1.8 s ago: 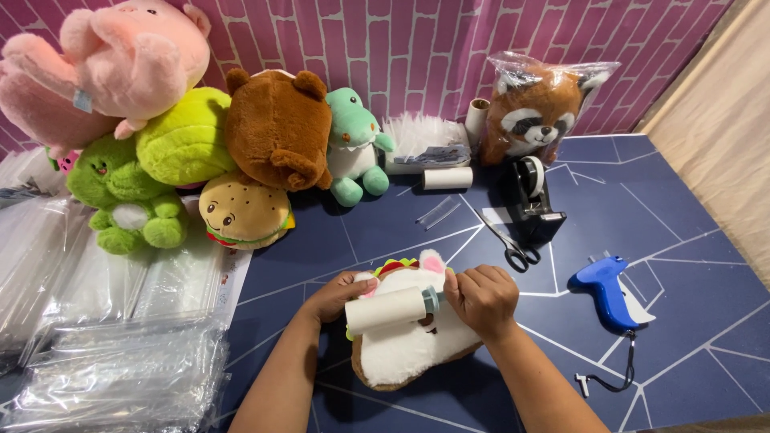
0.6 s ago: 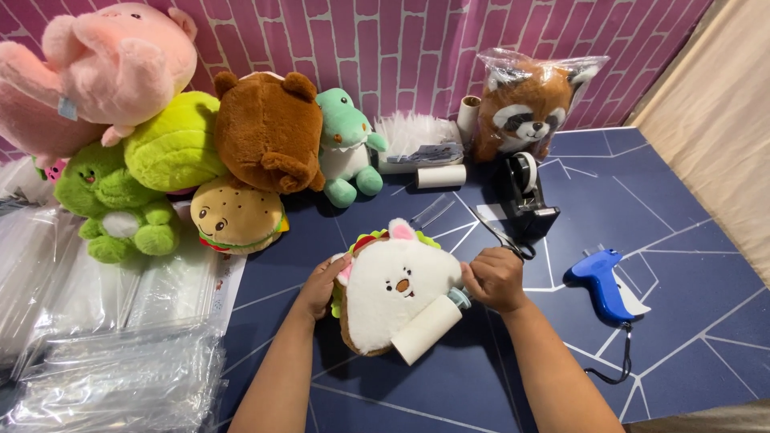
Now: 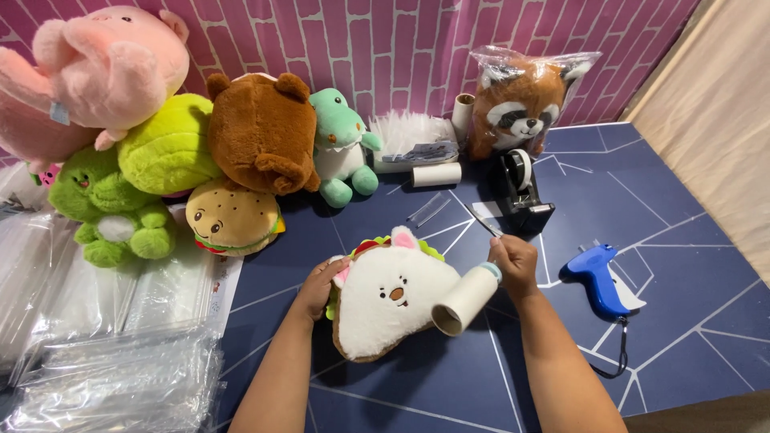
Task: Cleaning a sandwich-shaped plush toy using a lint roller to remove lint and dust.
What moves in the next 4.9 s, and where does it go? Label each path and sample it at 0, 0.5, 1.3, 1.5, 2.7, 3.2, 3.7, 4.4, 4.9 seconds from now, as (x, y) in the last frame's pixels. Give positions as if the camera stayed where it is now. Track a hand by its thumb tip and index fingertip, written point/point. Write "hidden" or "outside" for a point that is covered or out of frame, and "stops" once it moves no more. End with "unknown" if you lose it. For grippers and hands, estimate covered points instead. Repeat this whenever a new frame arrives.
sandwich-shaped plush toy: (390, 296) (394, 300) (390, 301) (393, 301) (404, 308) (398, 309) (413, 316) (415, 318) (387, 306)
lint roller with light blue handle: (470, 295) (451, 272) (463, 289) (453, 268) (447, 276) (395, 349) (405, 273) (440, 251) (437, 261)
left hand: (349, 261)/(351, 268) (353, 264)/(353, 272) (352, 265)/(353, 271) (352, 265)/(353, 271) (360, 270)/(362, 280) (364, 270)/(365, 282) (367, 282)/(374, 287) (369, 280)/(375, 285) (345, 260)/(350, 268)
right hand: (494, 237)/(492, 267) (486, 236)/(490, 259) (483, 239)/(486, 258) (488, 236)/(491, 254) (496, 234)/(491, 263) (444, 286)/(455, 305) (458, 252)/(469, 269) (503, 232)/(490, 255) (485, 191)/(506, 234)

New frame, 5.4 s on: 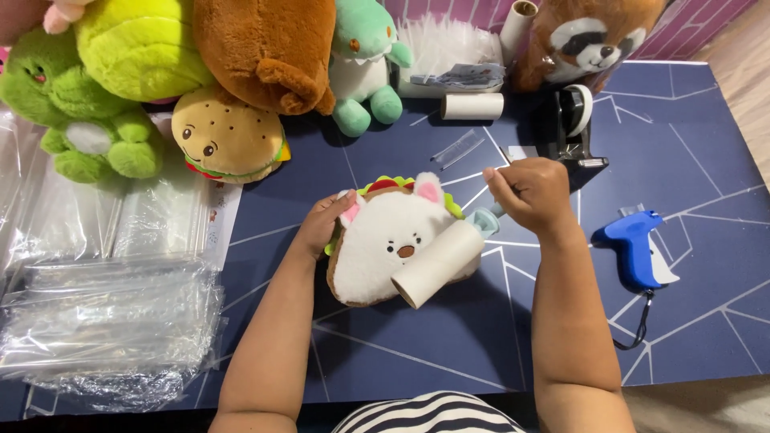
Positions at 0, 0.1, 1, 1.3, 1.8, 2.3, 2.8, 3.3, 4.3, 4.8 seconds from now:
sandwich-shaped plush toy: (401, 244) (400, 244) (404, 251) (409, 253) (408, 252) (409, 256) (406, 254) (404, 256) (407, 261) (403, 252)
lint roller with light blue handle: (445, 257) (437, 260) (426, 260) (411, 218) (435, 269) (408, 189) (450, 231) (440, 169) (390, 201) (438, 283)
right hand: (490, 164)/(513, 201) (474, 170)/(507, 204) (468, 169)/(493, 208) (477, 157)/(493, 198) (471, 176)/(499, 208) (484, 151)/(488, 192) (492, 168)/(517, 195) (511, 146)/(512, 182) (461, 160)/(470, 197) (461, 192)/(488, 212)

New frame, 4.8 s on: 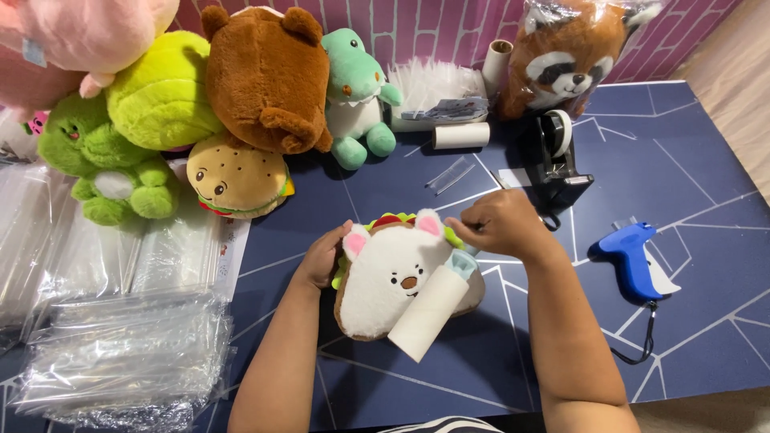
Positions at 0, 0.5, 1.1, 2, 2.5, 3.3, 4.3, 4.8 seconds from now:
sandwich-shaped plush toy: (403, 278) (400, 276) (387, 256) (394, 255) (387, 259) stops
lint roller with light blue handle: (434, 304) (383, 297) (440, 275) (419, 227) (459, 270) (421, 201) (429, 235) (425, 246)
left hand: (348, 225)/(362, 238) (349, 226)/(359, 239) (325, 215)/(338, 219) (333, 212)/(341, 228) (328, 217)/(334, 231) (334, 217)/(339, 232) stops
right hand: (450, 215)/(478, 233) (417, 221)/(438, 241) (473, 192)/(506, 219) (473, 181)/(484, 210) (475, 208)/(495, 225) (482, 178)/(483, 206) (470, 190)/(477, 209) (473, 183)/(487, 210)

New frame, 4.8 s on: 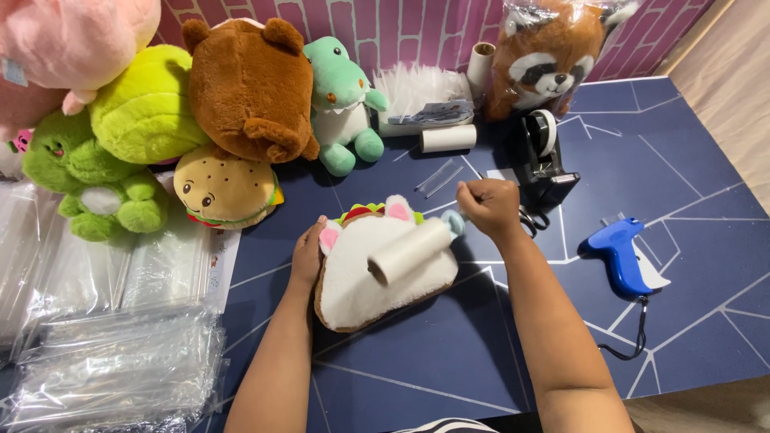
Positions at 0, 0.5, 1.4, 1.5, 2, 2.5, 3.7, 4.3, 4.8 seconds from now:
lint roller with light blue handle: (416, 249) (371, 281) (337, 298) (335, 286) (388, 316) (376, 247) (379, 266) (397, 293) (385, 263)
right hand: (461, 184)/(476, 210) (422, 208)/(436, 235) (386, 246)/(406, 262) (389, 238)/(408, 256) (416, 226)/(439, 249) (446, 188)/(457, 224) (437, 199)/(445, 226) (432, 210)/(446, 230) (445, 193)/(457, 224)

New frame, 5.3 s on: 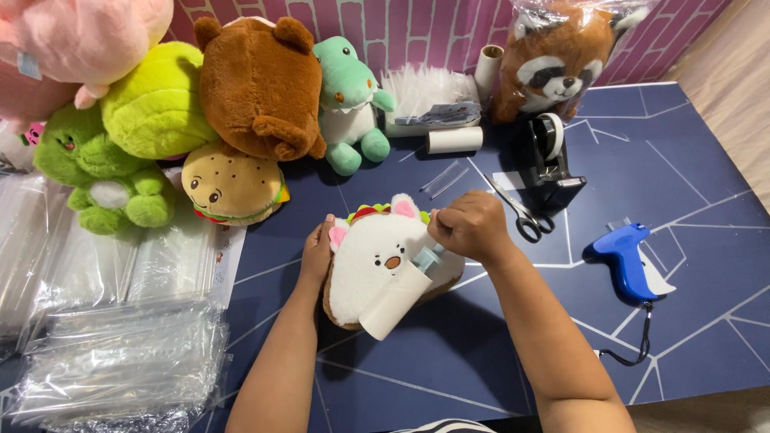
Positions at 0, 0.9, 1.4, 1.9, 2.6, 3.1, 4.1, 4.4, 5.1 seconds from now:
lint roller with light blue handle: (401, 292) (432, 286) (410, 281) (436, 295) (423, 255) (405, 266) (407, 271) (401, 232) (391, 243)
right hand: (436, 209)/(453, 231) (459, 205)/(469, 222) (454, 198)/(465, 225) (462, 201)/(481, 226) (481, 180)/(496, 214) (454, 193)/(473, 220) (454, 195)/(472, 223) (476, 182)/(485, 214) (455, 189)/(465, 222)

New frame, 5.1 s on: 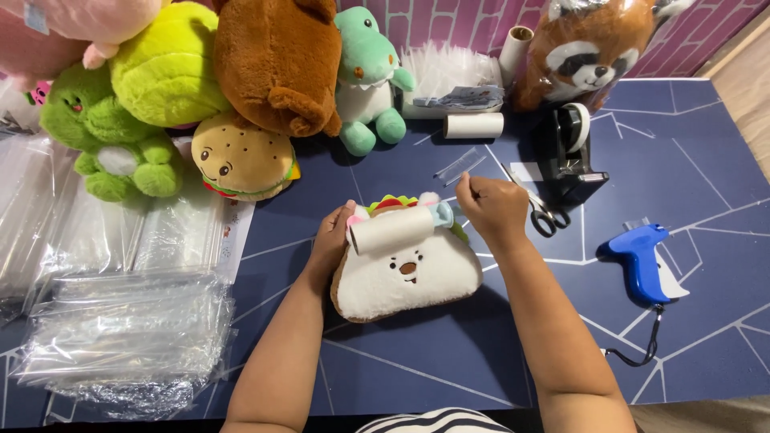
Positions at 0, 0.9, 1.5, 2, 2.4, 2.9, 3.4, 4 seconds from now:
sandwich-shaped plush toy: (403, 261) (393, 239) (402, 248) (402, 251) (404, 259) (408, 261) (412, 264) (376, 243)
lint roller with light blue handle: (402, 227) (421, 259) (435, 184) (433, 229) (430, 183) (386, 240) (411, 173) (506, 134)
left hand: (352, 204)/(364, 224) (332, 200)/(344, 214) (339, 201)/(350, 220) (340, 201)/(350, 222) (342, 204)/(354, 221) (345, 201)/(393, 213) (379, 238)/(375, 214) (333, 199)/(337, 195)
right hand: (472, 176)/(480, 211) (464, 185)/(484, 211) (507, 166)/(507, 196) (486, 174)/(495, 203) (497, 163)/(501, 193) (452, 188)/(468, 221) (477, 159)/(469, 198) (498, 201)/(499, 198)

